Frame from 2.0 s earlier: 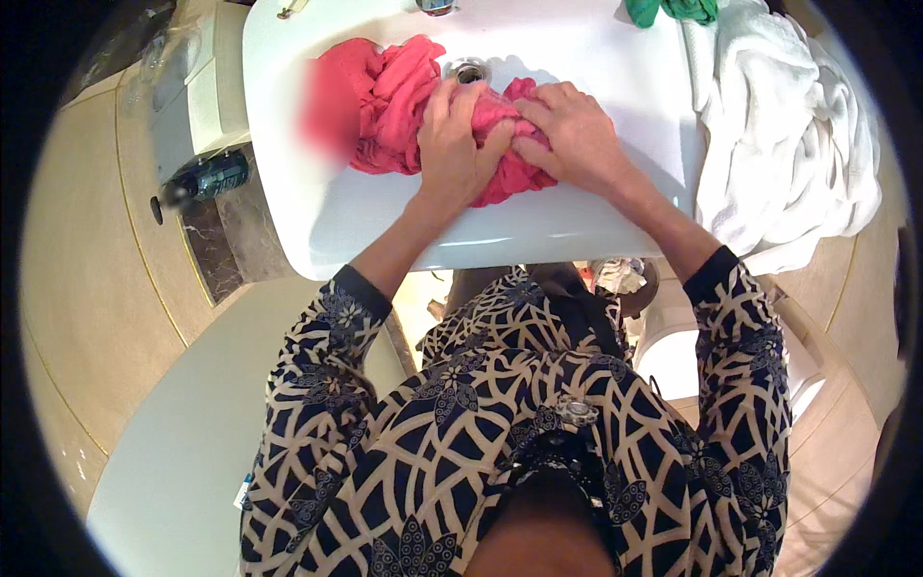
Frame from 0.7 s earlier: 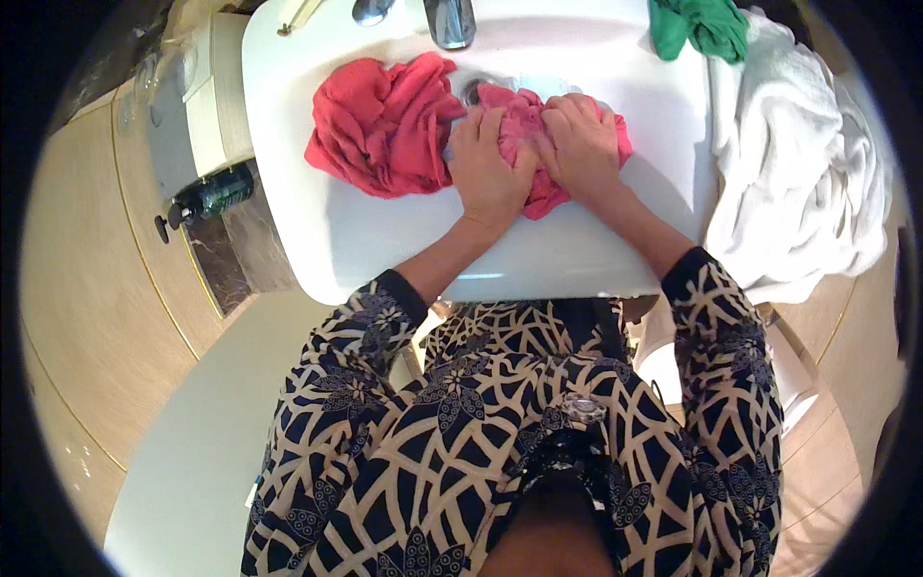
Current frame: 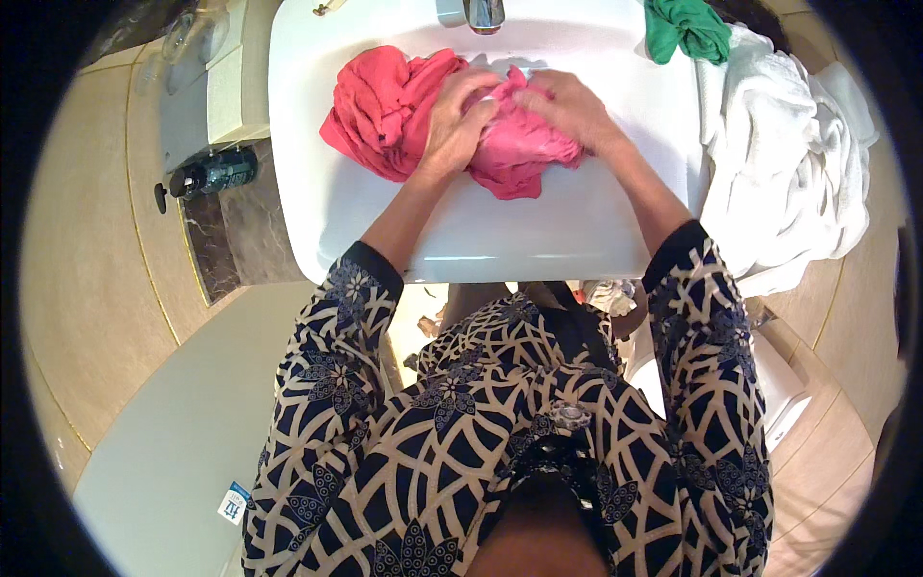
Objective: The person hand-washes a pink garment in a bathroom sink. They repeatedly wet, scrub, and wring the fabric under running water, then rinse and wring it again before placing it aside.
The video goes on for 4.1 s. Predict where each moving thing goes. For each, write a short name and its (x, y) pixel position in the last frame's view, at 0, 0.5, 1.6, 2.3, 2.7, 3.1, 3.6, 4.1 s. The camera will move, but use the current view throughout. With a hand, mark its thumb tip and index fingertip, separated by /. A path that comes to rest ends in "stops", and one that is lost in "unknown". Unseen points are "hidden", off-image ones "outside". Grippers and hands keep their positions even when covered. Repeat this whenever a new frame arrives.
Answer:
pink garment: (519, 140) (530, 141) (535, 139) (541, 141) (546, 147) (547, 99) (616, 143) (669, 95)
coral pink garment: (384, 110) (384, 110) (384, 110) (384, 110) (384, 110) (384, 110) (412, 111) (502, 128)
left hand: (493, 104)/(491, 82) (510, 119)/(505, 104) (529, 127)/(516, 99) (532, 140)/(515, 96) (536, 130)/(522, 116) (470, 69)/(492, 77) (402, 104)/(357, 71) (423, 62)/(468, 62)
right hand: (522, 97)/(528, 88) (532, 127)/(540, 115) (541, 123)/(544, 108) (545, 113)/(556, 95) (550, 119)/(563, 117) (593, 45)/(587, 48) (729, 106)/(707, 88) (766, 60)/(730, 21)

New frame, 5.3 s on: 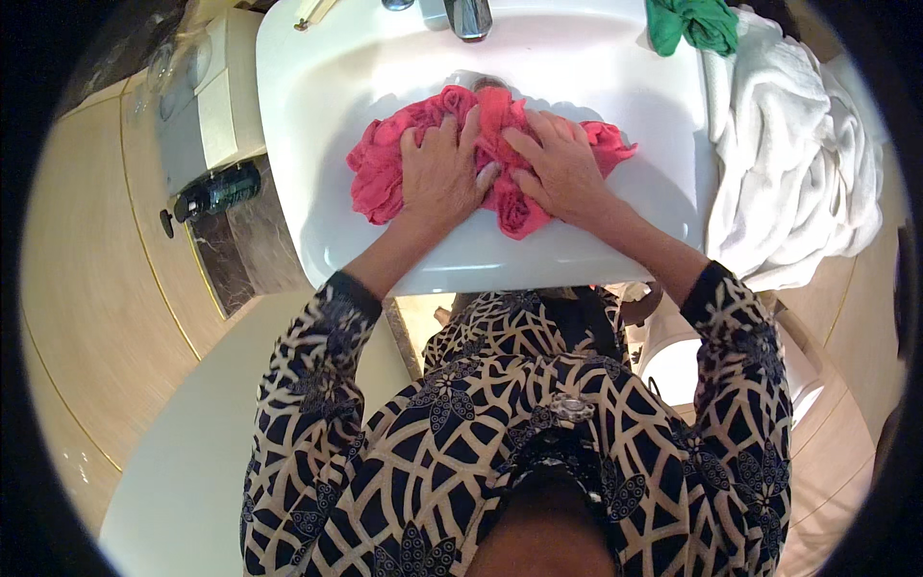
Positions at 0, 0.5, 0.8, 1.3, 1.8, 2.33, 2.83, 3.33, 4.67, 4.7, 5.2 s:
pink garment: (490, 153) (498, 114) (525, 121) (465, 138) (509, 118) (501, 118) (525, 126) (530, 108) (508, 143) (512, 143) (521, 115)
left hand: (491, 158)/(474, 111) (456, 49)/(452, 57) (390, 73)/(414, 75) (439, 83)/(427, 68) (438, 92)/(455, 93) (489, 111)/(473, 78) (496, 102)/(487, 88) (491, 56)/(466, 52) (490, 153)/(470, 115) (495, 153)/(479, 118) (478, 77)/(476, 71)
right hand: (519, 163)/(512, 128) (540, 70)/(541, 58) (621, 44)/(606, 49) (464, 153)/(461, 99) (523, 120)/(528, 72) (497, 192)/(494, 120) (528, 86)/(534, 80) (523, 62)/(528, 43) (518, 189)/(513, 151) (524, 186)/(521, 150) (556, 50)/(561, 55)

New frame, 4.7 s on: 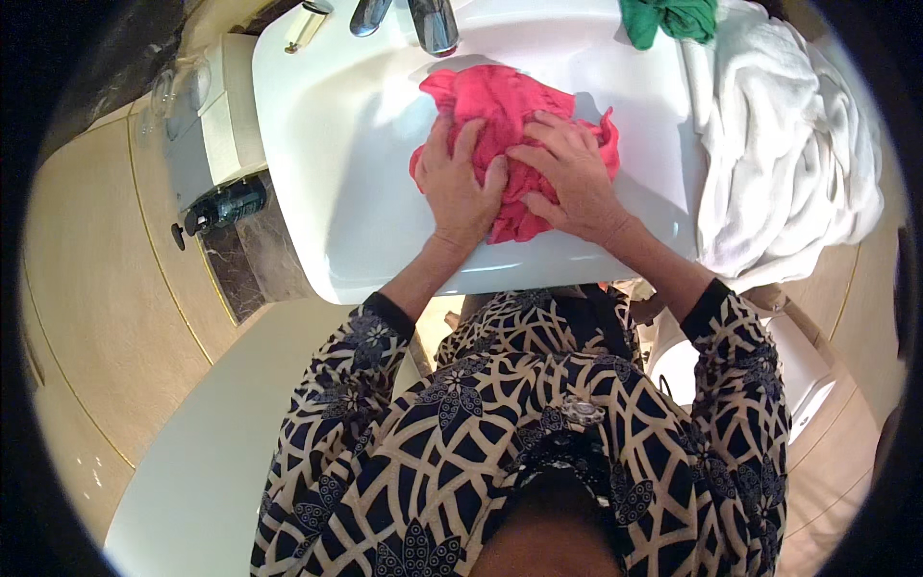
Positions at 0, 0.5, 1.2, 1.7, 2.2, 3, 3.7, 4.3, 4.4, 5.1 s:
pink garment: (508, 144) (517, 116) (503, 154) (505, 125) (486, 133) (503, 131) (533, 130) (459, 147) (473, 147) (505, 126)
left hand: (492, 155)/(474, 121) (471, 82)/(470, 76) (481, 153)/(456, 119) (454, 82)/(447, 84) (460, 126)/(442, 96) (465, 92)/(463, 81) (506, 122)/(491, 98) (419, 94)/(408, 73) (456, 105)/(434, 76) (500, 87)/(484, 94)
right hand: (522, 186)/(516, 150) (545, 49)/(552, 54) (530, 158)/(529, 132) (514, 70)/(515, 68) (485, 166)/(483, 120) (526, 94)/(547, 75) (563, 83)/(571, 69) (506, 141)/(491, 108) (519, 154)/(507, 119) (533, 78)/(545, 80)

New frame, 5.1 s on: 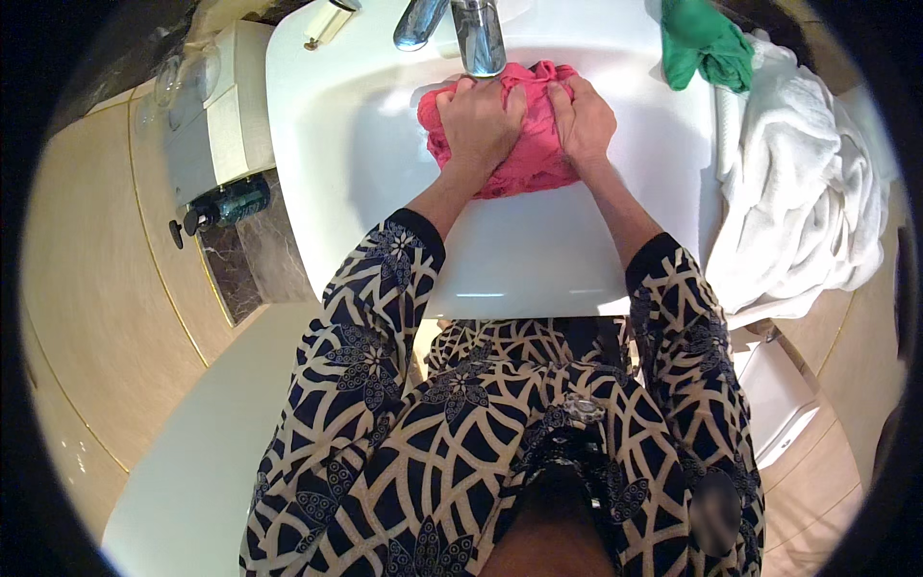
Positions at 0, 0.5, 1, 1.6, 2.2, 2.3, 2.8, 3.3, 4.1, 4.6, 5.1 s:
pink garment: (519, 133) (547, 112) (558, 156) (517, 135) (514, 152) (507, 165) (513, 134) (492, 148) (516, 113) (509, 155) (512, 114)
left hand: (518, 93)/(500, 98) (459, 111)/(437, 87) (365, 123)/(363, 120) (432, 150)/(380, 94) (433, 156)/(417, 130) (450, 160)/(432, 128) (483, 98)/(477, 94) (447, 102)/(435, 81) (470, 75)/(462, 80) (489, 152)/(462, 113) (480, 68)/(467, 77)
right hand: (552, 86)/(563, 88) (674, 56)/(657, 50) (798, 129)/(782, 105) (621, 123)/(654, 82) (586, 129)/(592, 87) (572, 174)/(565, 140) (522, 120)/(533, 94) (500, 157)/(495, 109) (540, 66)/(544, 57) (530, 220)/(519, 190) (529, 84)/(542, 62)

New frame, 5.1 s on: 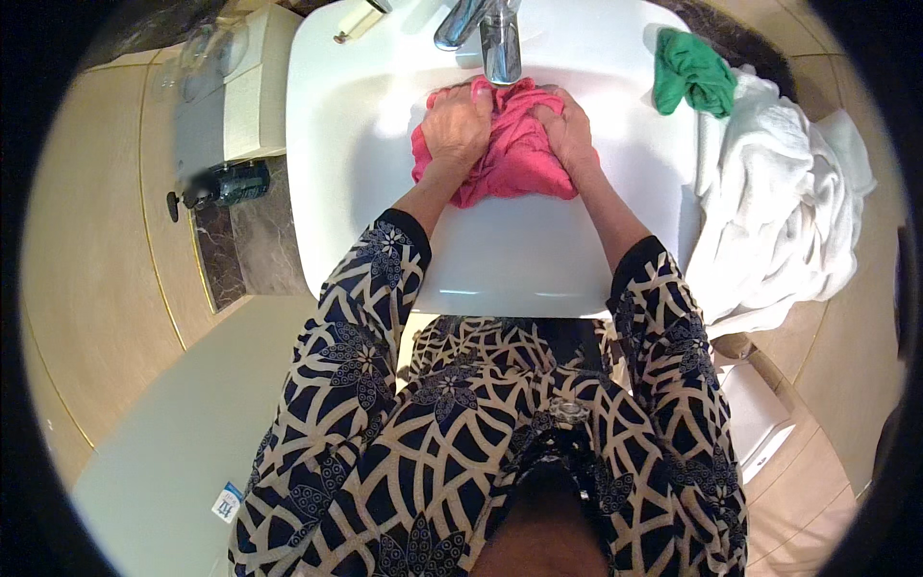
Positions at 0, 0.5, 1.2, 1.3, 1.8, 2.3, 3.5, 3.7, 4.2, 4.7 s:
pink garment: (508, 141) (517, 160) (516, 159) (517, 158) (487, 160) (503, 166) (508, 161) (503, 153) (494, 177) (503, 160)
chrome faucet handle: (460, 23) (441, 27) (461, 20) (460, 21) (455, 24) stops
left hand: (483, 94)/(470, 103) (471, 115)/(457, 117) (478, 115)/(460, 112) (479, 115)/(460, 112) (427, 95)/(417, 89) (504, 166)/(484, 131) (488, 143)/(469, 125) (472, 103)/(460, 111) (460, 175)/(443, 142) (479, 120)/(463, 106)
right hand: (526, 114)/(539, 96) (483, 57)/(479, 15) (502, 29)/(512, 7) (557, 77)/(575, 65) (461, 141)/(462, 104) (512, 195)/(511, 157) (508, 153)/(508, 129) (507, 105)/(507, 96) (492, 220)/(483, 170) (500, 119)/(505, 109)

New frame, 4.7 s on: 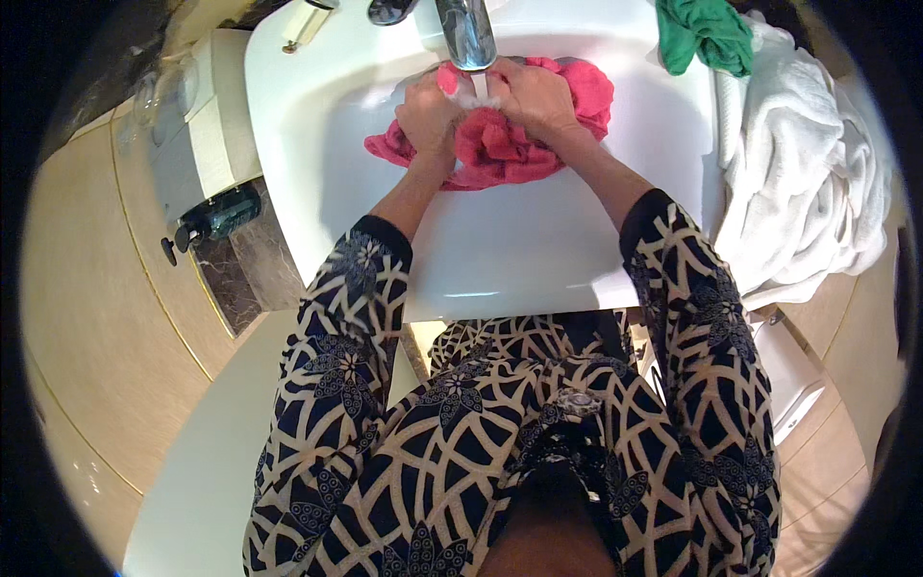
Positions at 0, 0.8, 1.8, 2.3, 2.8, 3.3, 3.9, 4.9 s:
pink garment: (502, 133) (474, 176) (474, 147) (497, 142) (499, 117) (497, 153) (512, 121) (504, 140)
left hand: (469, 92)/(449, 79) (444, 142)/(423, 113) (425, 87)/(423, 81) (482, 120)/(453, 107) (444, 66)/(446, 53) (491, 182)/(451, 123) (488, 78)/(471, 67) (494, 134)/(481, 113)
right hand: (491, 89)/(496, 77) (468, 170)/(464, 127) (478, 99)/(489, 99) (513, 131)/(527, 124) (511, 23)/(512, 43) (522, 164)/(530, 121) (523, 62)/(536, 64) (508, 121)/(516, 103)

